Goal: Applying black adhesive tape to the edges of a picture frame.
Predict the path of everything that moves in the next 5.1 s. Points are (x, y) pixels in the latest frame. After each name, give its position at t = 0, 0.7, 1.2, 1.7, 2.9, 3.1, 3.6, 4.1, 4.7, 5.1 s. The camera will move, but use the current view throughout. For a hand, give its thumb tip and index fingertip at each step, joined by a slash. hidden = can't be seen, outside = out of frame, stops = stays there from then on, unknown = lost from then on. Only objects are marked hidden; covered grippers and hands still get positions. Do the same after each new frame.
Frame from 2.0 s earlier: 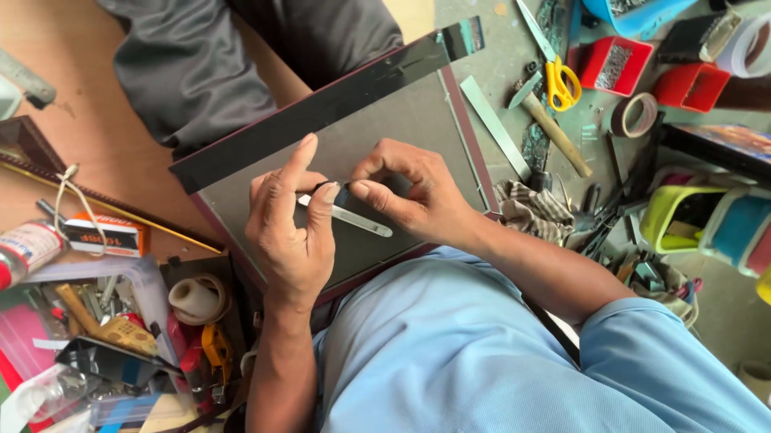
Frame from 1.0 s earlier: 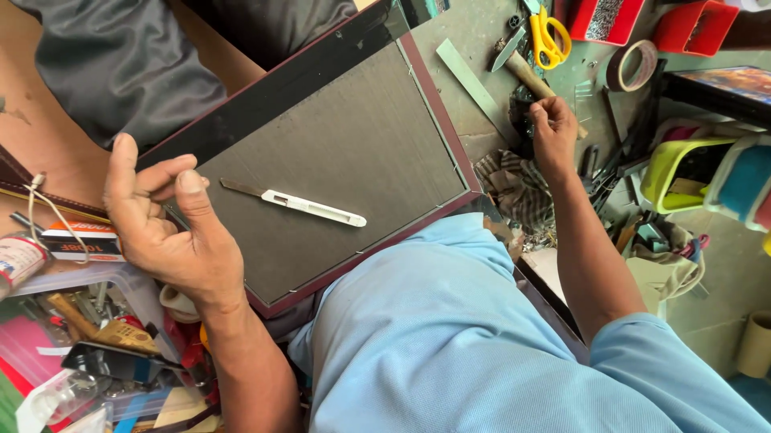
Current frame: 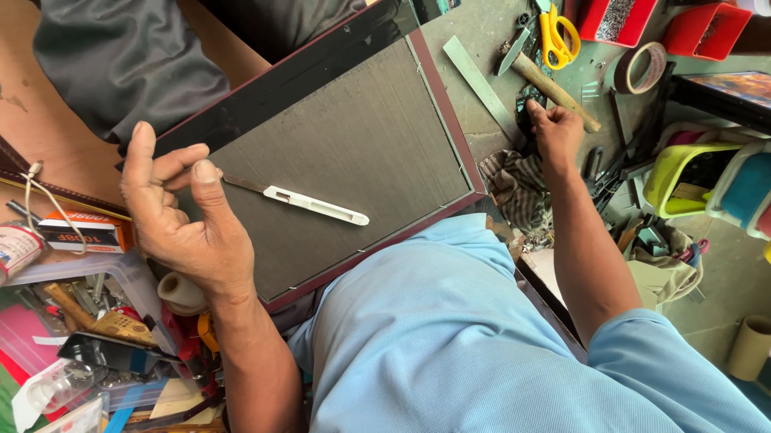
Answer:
maroon picture frame: (316, 156) (316, 156) (316, 156) (316, 156) (316, 156) (316, 156) (354, 180) (370, 178) stops
white utility knife: (304, 203) (304, 203) (304, 203) (304, 203) (292, 193) (376, 137) (371, 122) (405, 69) stops
left hand: (200, 159)/(149, 137) (203, 160)/(154, 135) (188, 164)/(144, 139) (185, 161)/(141, 137) (207, 147)/(164, 78) (263, 112)/(217, 61) (348, 135)/(322, 90) (333, 128)/(307, 101) (334, 131)/(307, 106) (334, 136)/(308, 108)
right hand: (532, 103)/(537, 123) (510, 112)/(538, 131) (526, 125)/(542, 135) (534, 106)/(542, 135) (347, 195)/(351, 179) (392, 154)/(403, 152) (382, 155)/(386, 126) (419, 95)/(416, 86) (424, 91)/(414, 93) (422, 88)/(404, 97)

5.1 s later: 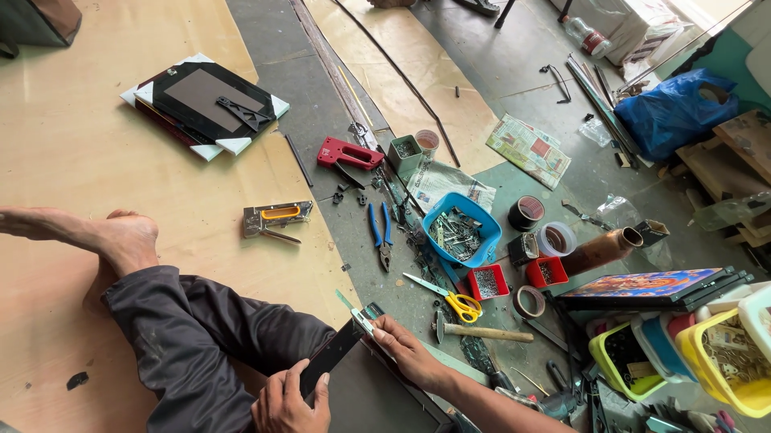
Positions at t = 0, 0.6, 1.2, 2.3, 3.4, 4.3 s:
maroon picture frame: (359, 404) (362, 406) (362, 405) (361, 402) outside outside
white utility knife: (365, 324) (378, 335) (370, 343) (372, 335) (396, 350) (377, 355)
left hand: (326, 382)/(305, 367) (328, 382)/(310, 367) (332, 380)/(314, 362) (330, 374)/(311, 356) (370, 325)/(364, 322) (370, 318)/(376, 304)
right hand: (377, 330)/(368, 338) (390, 341)/(384, 351) (386, 349)/(379, 339) (388, 341)/(385, 349) (413, 364)/(409, 365) (395, 370)/(385, 357)

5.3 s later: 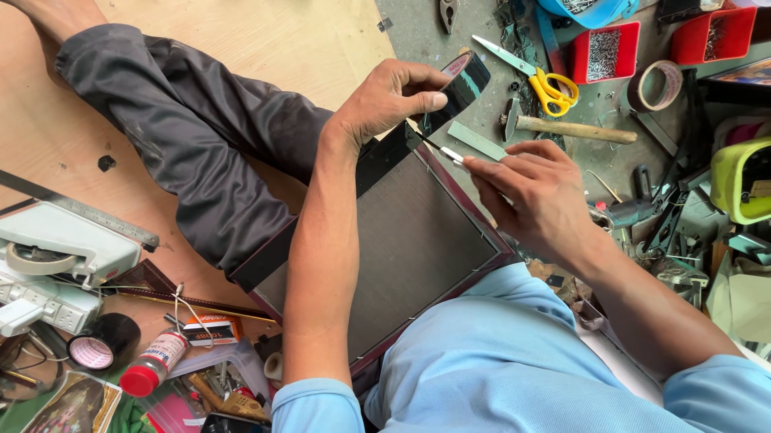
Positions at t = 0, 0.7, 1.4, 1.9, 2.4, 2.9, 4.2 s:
white utility knife: (454, 156) (429, 172) (533, 202) stops
roll of black tape: (461, 82) (424, 80) (359, 95) (360, 103) (361, 103) (354, 133) (368, 101)
left hand: (445, 104)/(454, 85) (412, 90)/(414, 75) (369, 136)/(362, 109) (378, 148)/(370, 118) (379, 145)/(368, 112) (373, 155)/(360, 125) (377, 143)/(366, 101)
right hand: (477, 181)/(462, 161) (417, 182)/(413, 154) (423, 150)/(427, 138) (397, 151)/(400, 156) (405, 143)/(402, 155) (404, 164)/(401, 163) (402, 147)/(404, 151)

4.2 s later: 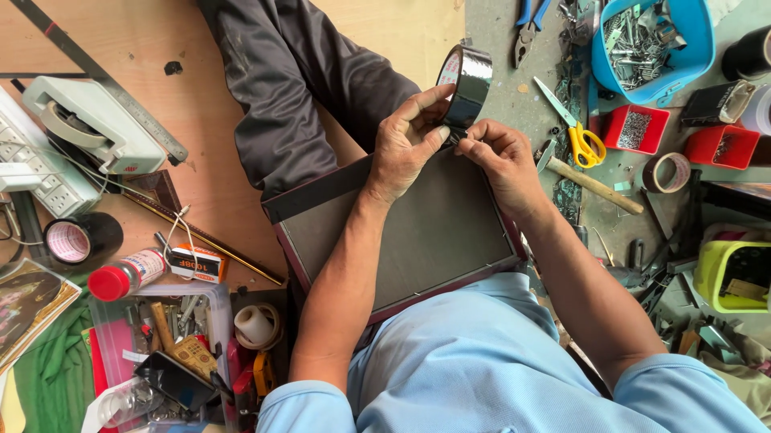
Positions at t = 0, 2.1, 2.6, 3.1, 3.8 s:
maroon picture frame: (400, 231) (402, 174) (413, 172) (423, 165) (406, 211)
roll of black tape: (464, 84) hidden hidden (368, 160) (439, 180)
right hand: (466, 142)/(466, 147) (505, 194)/(491, 171) (520, 207)/(528, 215) (510, 167)/(527, 119) (460, 223)/(471, 198)

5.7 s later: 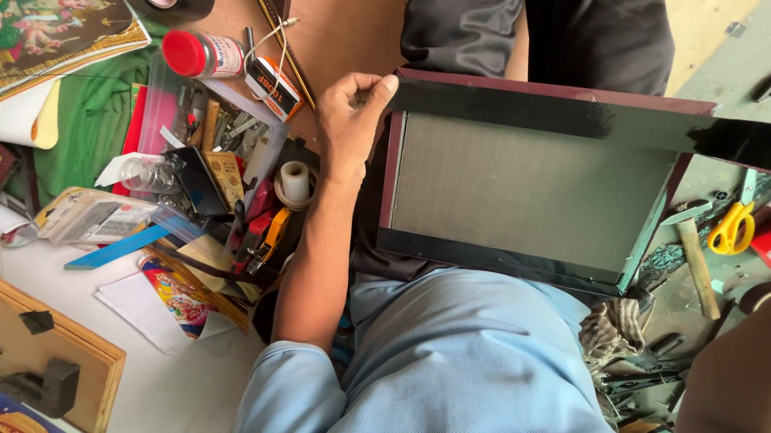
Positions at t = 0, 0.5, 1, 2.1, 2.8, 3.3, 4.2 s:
roll of black tape: hidden hidden hidden outside (719, 113) (723, 108) (723, 108)
left hand: (392, 80)/(388, 88) (395, 76)/(391, 86) (394, 75)/(390, 78) (392, 67)/(388, 73) (393, 62)/(390, 67) (401, 57)/(395, 67) (398, 58)/(400, 68)

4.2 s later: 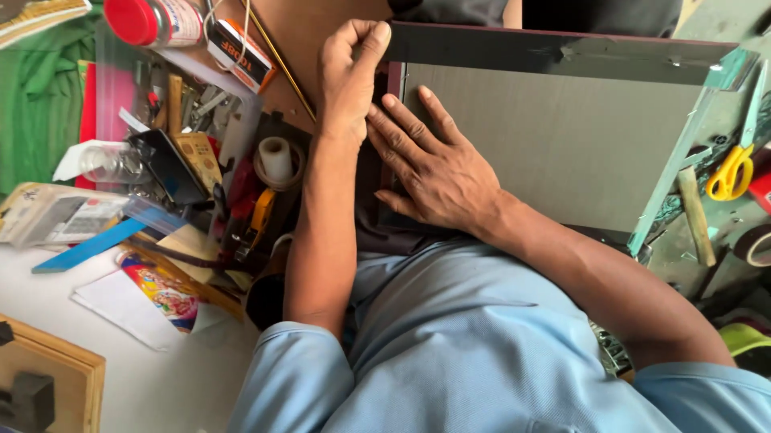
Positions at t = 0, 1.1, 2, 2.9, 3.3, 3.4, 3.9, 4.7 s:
maroon picture frame: (542, 138) (560, 130) (597, 118) (698, 113) outside stops
white utility knife: (664, 195) (664, 195) (664, 195) (664, 195) (664, 195) (664, 195) (734, 181) outside
roll of black tape: (732, 69) (732, 69) (732, 69) (732, 69) (732, 69) (732, 69) outside outside
left hand: (383, 30)/(386, 41) (394, 28)/(400, 20) (389, 12)/(385, 17) outside outside outside outside outside
right hand: (377, 194)/(369, 123) (401, 140)/(420, 62) (660, 122)/(757, 68) (721, 125)/(726, 100) (668, 197)/(674, 207) (643, 203)/(657, 213) (713, 196)/(714, 197) (758, 145)/outside

